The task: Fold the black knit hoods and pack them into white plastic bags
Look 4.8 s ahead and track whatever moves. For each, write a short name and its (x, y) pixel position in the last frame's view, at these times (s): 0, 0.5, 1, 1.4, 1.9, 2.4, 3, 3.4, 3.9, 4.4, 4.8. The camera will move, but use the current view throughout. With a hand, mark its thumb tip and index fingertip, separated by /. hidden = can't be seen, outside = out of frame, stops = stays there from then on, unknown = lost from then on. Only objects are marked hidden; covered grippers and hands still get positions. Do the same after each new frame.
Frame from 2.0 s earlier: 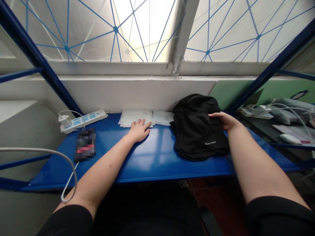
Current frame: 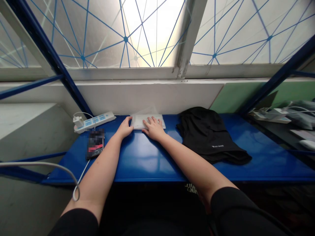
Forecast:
black knit hood: (209, 133) (209, 133) (209, 133) (209, 133) (209, 133) (207, 134) (186, 134) stops
pile of black knit hoods: (210, 136) (210, 136) (210, 136) (210, 136) (210, 136) (207, 137) (185, 135) (187, 131) stops
left hand: (132, 127)/(134, 118) (141, 131)/(139, 126) (139, 130)/(138, 123) (138, 127)/(134, 115) (141, 128)/(140, 121) (148, 129)/(146, 121) (144, 126)/(145, 121) stops
right hand: (144, 129)/(144, 121) (158, 120)/(156, 117) (148, 126)/(151, 114) (156, 118)/(157, 116) (159, 117)/(160, 114) (194, 114)/(202, 113) (174, 114)/(181, 110) (174, 114)/(180, 110) stops

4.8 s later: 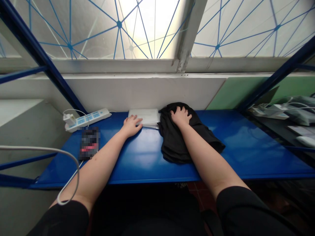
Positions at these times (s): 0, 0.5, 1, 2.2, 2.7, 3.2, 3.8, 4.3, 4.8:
black knit hood: (186, 131) (186, 131) (186, 131) (187, 134) (167, 131) (143, 135) (143, 131) (145, 131) (151, 133)
left hand: (142, 125)/(142, 120) (143, 124)/(144, 118) (144, 126)/(144, 120) (144, 127)/(148, 123) (146, 127)/(149, 122) (134, 112)/(137, 115) (160, 140)/(161, 134) (173, 145)/(170, 140) (161, 143)/(164, 141)
right hand: (172, 111)/(178, 108) (173, 111)/(178, 109) (173, 110)/(179, 108) (175, 121)/(176, 120) (160, 108)/(161, 112) (158, 116)/(159, 116) (154, 121)/(158, 115) (156, 117)/(154, 114) (161, 111)/(160, 109)

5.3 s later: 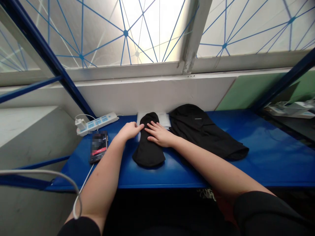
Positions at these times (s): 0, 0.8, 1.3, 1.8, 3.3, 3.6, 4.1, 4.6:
black knit hood: (149, 143) (153, 139) (153, 140) (154, 137) (152, 127) (153, 128) (156, 123) (152, 128)
left hand: (145, 126)/(139, 132) (153, 125)/(150, 123) (153, 127)/(154, 124) (152, 129)/(151, 120) (152, 127)/(151, 119) (152, 129)/(151, 120) (149, 128)/(148, 117) (145, 120)/(148, 120)
right hand: (147, 139)/(145, 130) (155, 126)/(158, 122) (157, 125)/(155, 122) (159, 131)/(155, 120) (157, 128)/(154, 120) (159, 128)/(154, 122) (160, 125)/(159, 117) (159, 130)/(154, 127)

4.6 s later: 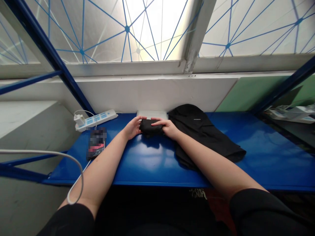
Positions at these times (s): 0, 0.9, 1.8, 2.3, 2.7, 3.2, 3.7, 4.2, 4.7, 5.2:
black knit hood: (151, 127) (150, 128) (155, 128) (159, 128) (161, 128) (157, 128) hidden hidden hidden hidden
white plastic bag: hidden (154, 116) (153, 115) (152, 114) (155, 114) (153, 118) (154, 121) (150, 133) (148, 133) (147, 134)
left hand: (143, 118)/(147, 119) (140, 116)/(142, 114) (145, 122)/(148, 123) (149, 124)/(152, 123) (150, 126)/(151, 127) (148, 126)/(151, 123) (163, 135)/(165, 133) (157, 126)/(155, 118) (152, 122)/(150, 117) (154, 130)/(153, 122)
right hand: (157, 129)/(152, 126) (148, 133)/(148, 129) (153, 127)/(151, 122) (155, 122)/(154, 121) (159, 118)/(159, 117) (155, 124)/(154, 120) (157, 121)/(156, 123) (153, 133)/(148, 127) (152, 135)/(153, 133) (157, 128)/(156, 131)

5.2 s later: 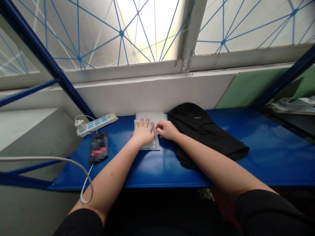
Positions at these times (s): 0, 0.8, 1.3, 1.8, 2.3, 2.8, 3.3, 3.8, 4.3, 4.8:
left hand: (155, 131)/(153, 123) (154, 129)/(156, 122) (153, 129)/(155, 123) (153, 129)/(155, 124) (153, 129)/(155, 124) (151, 129)/(153, 122) stops
right hand: (158, 129)/(157, 131) (155, 125)/(154, 121) (156, 126)/(156, 126) (158, 128)/(156, 129) (157, 131)/(156, 134) (155, 138)/(154, 141) (155, 136)/(154, 138) (155, 138)/(155, 139) (155, 140)/(154, 140) (157, 133)/(157, 135)

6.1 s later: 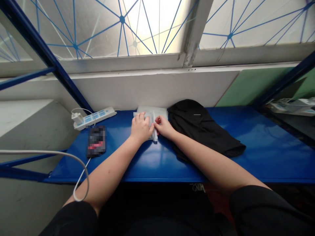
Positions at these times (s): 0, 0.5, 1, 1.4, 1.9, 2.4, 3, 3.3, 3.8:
white plastic bag: (146, 127) (146, 126) (146, 126) (145, 127) (147, 120) (136, 108) (118, 107) (120, 110) (116, 111)
left hand: (153, 124)/(150, 119) (155, 125)/(150, 120) (154, 125)/(150, 120) (151, 127)/(150, 121) (158, 132)/(155, 115) (137, 118)/(138, 105) (116, 113)/(112, 108) (114, 110)/(112, 110) (106, 111)/(103, 110)
right hand: (153, 124)/(155, 122) (154, 123)/(155, 121) (154, 125)/(154, 122) (152, 126)/(153, 124) (153, 118)/(156, 117) (154, 124)/(154, 121) (153, 126)/(153, 123) stops

